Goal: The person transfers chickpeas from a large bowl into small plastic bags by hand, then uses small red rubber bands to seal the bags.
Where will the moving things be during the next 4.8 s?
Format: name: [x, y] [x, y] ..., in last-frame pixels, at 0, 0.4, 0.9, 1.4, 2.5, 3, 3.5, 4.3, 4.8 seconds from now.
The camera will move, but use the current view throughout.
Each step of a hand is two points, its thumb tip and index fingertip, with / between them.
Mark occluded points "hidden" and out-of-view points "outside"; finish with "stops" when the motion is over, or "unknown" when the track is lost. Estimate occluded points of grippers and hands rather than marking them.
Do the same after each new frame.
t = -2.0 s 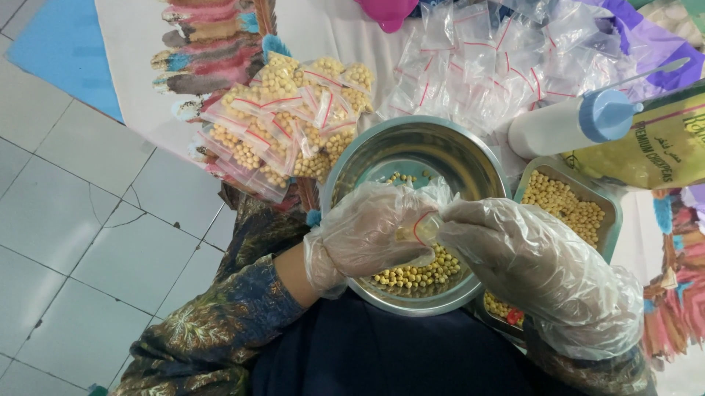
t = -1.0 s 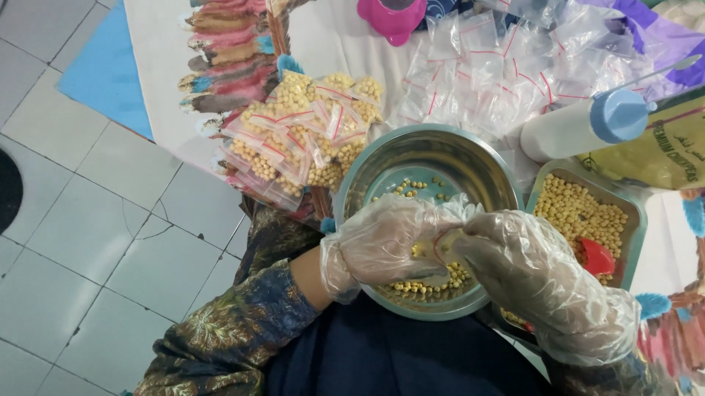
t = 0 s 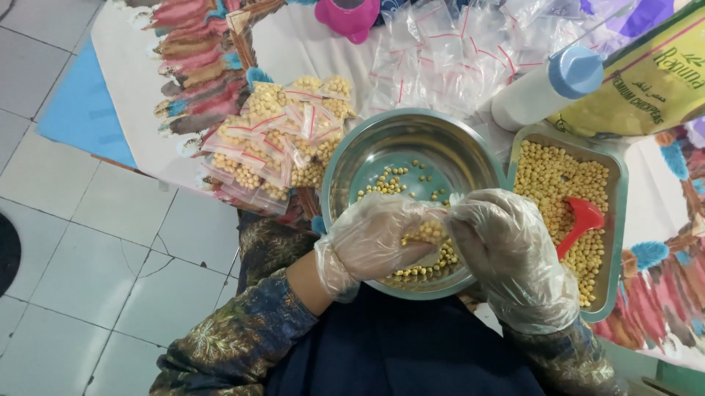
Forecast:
small clear zip bag with red seal line: [427, 232] [433, 234] [444, 246] [440, 264] [418, 239] [422, 242] stops
left hand: [440, 250]/[450, 218] [442, 252]/[446, 226] [427, 270]/[452, 237] [429, 305]/[463, 259] [428, 260]/[425, 218] [430, 267]/[430, 226] [429, 266]/[424, 225] [430, 268]/[427, 229] [429, 266]/[429, 230]
right hand: [446, 220]/[454, 216] [463, 233]/[462, 223] [470, 253]/[462, 251] [462, 280]/[439, 265] [437, 262]/[452, 244] [441, 251]/[431, 247] [481, 245]/[459, 222] [456, 250]/[453, 236] [432, 273]/[448, 250]

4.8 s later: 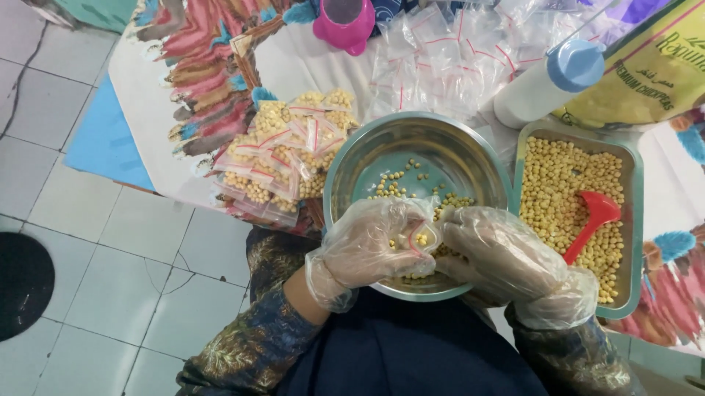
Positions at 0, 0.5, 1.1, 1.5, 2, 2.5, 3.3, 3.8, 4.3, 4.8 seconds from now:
small clear zip bag with red seal line: [416, 239] [423, 243] [422, 243] [424, 241] [435, 238] [436, 237] [424, 228] [426, 226] [429, 226] [425, 231]
left hand: [427, 258]/[426, 222] [437, 267]/[437, 227] [437, 265]/[429, 230] [437, 265]/[432, 228] [446, 266]/[453, 223] [443, 255]/[448, 238] [429, 235]/[431, 229] [429, 228]/[433, 231] [427, 228]/[430, 224] [423, 227]/[432, 227]
right hand: [434, 266]/[449, 242] [443, 268]/[439, 250] [463, 251]/[448, 231] [460, 243]/[453, 227] [440, 244]/[444, 240] [442, 239]/[439, 226] [442, 229]/[438, 228] [435, 227]/[433, 224] stops

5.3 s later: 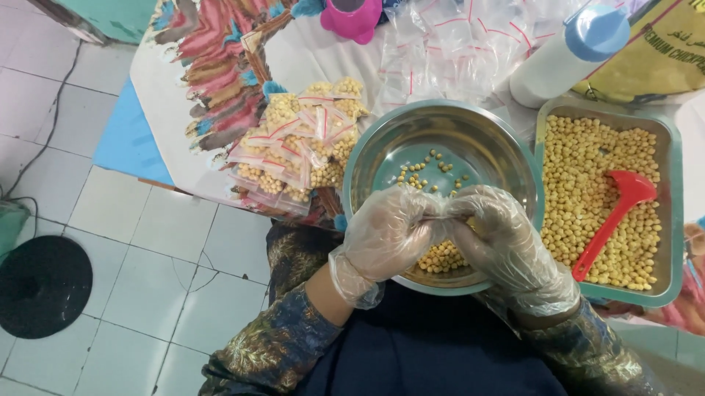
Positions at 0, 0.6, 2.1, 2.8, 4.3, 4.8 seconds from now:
left hand: [436, 213]/[446, 217] [429, 217]/[432, 230] [435, 220]/[436, 222] [427, 213]/[426, 213] [425, 218]/[412, 219] [429, 207]/[431, 211]
right hand: [448, 214]/[444, 212] [461, 212]/[456, 215] [453, 227]/[451, 223] [462, 213]/[464, 215] [453, 224]/[457, 218] [455, 209]/[447, 208]

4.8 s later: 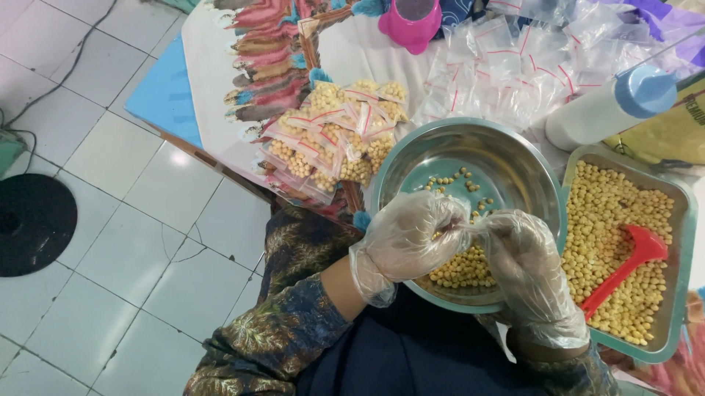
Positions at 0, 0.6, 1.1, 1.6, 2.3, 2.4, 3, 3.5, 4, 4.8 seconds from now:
small clear zip bag with red seal line: [463, 231] [465, 237] [475, 235] [479, 237] [468, 235] stops
right hand: [483, 233]/[474, 231] [471, 246]/[468, 237] [488, 234]/[488, 236] [493, 233]/[489, 238] [493, 233]/[489, 234] [489, 233]/[484, 233] [473, 246]/[470, 235] [480, 243]/[477, 232] [492, 242]/[488, 250] [477, 255]/[465, 237]

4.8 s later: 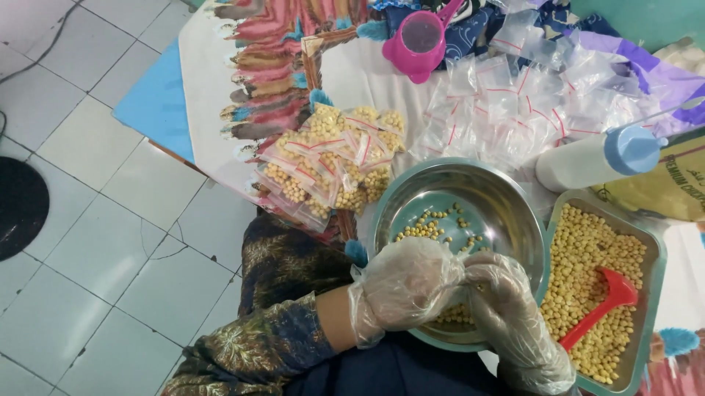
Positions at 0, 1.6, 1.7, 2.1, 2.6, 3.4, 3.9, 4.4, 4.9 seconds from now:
small clear zip bag with red seal line: [463, 279] [463, 171] [458, 140] [419, 132] [404, 141] hidden hidden hidden hidden
left hand: [455, 281]/[466, 266] [426, 156]/[432, 160] [444, 137]/[435, 137] [420, 120]/[414, 114] [404, 139]/[412, 135] [411, 157]/[414, 141] [464, 290]/[473, 257] [478, 288]/[479, 253] [502, 294]/[526, 250]
right hand: [466, 295]/[457, 278] [488, 176]/[501, 174] [475, 154]/[474, 151] [430, 146]/[437, 145] [416, 144]/[409, 146] [442, 177]/[448, 167] [510, 309]/[515, 282] [529, 326]/[536, 318] [595, 237]/[604, 224]

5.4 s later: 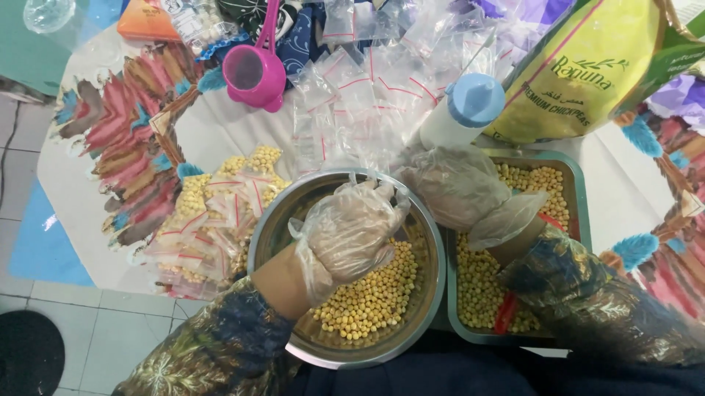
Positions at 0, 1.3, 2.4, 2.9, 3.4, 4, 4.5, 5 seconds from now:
small clear zip bag with red seal line: [405, 176] [366, 320] [317, 350] [304, 335] [326, 328] [308, 330] [293, 307] [280, 303]
left hand: [394, 247]/[411, 199] [340, 341]/[331, 315] [312, 389]/[333, 312] [319, 345]/[296, 297] [328, 336]/[327, 300] [327, 343]/[312, 301] [311, 329]/[294, 284] [301, 325]/[284, 276]
right hand: [402, 189]/[398, 181] [397, 316]/[393, 309] [342, 349]/[329, 351] [365, 313]/[350, 308] [339, 324]/[340, 297] [355, 312]/[358, 300] [351, 350]/[348, 331] [343, 338]/[328, 319]

